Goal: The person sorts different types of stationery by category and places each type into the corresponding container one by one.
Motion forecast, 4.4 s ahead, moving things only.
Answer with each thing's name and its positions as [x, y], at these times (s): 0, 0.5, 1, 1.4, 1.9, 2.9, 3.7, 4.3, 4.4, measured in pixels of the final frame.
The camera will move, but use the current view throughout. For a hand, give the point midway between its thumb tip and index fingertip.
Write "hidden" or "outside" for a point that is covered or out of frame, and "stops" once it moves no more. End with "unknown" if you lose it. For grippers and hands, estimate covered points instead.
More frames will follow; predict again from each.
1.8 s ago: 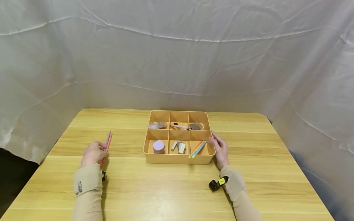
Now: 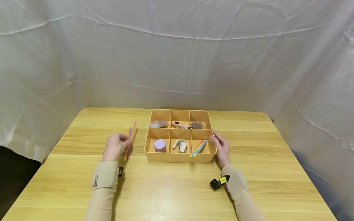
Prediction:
coral red pencil: [131, 140] [131, 130] [137, 119] [137, 117] [144, 118] [185, 141] [195, 146] stops
left hand: [132, 142] [133, 130] [134, 124] [135, 120] [143, 120] [181, 141] [192, 151] [195, 154] [195, 154]

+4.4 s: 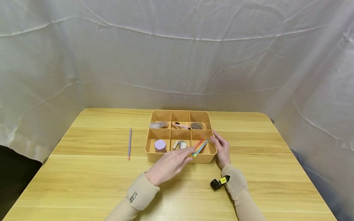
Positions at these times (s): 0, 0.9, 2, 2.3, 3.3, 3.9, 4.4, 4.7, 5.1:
purple pencil: [130, 144] [130, 144] [130, 144] [130, 144] [128, 144] [127, 143] [127, 128] [132, 116] [141, 114]
left hand: [195, 154] [133, 138] [127, 145] [127, 146] [126, 147] [126, 145] [128, 135] [129, 126] [135, 119]

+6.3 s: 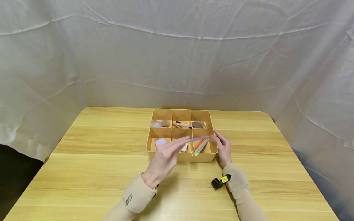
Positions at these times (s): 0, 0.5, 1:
purple pencil: [192, 140] [201, 147] [203, 149]
left hand: [187, 143] [195, 154] [197, 158]

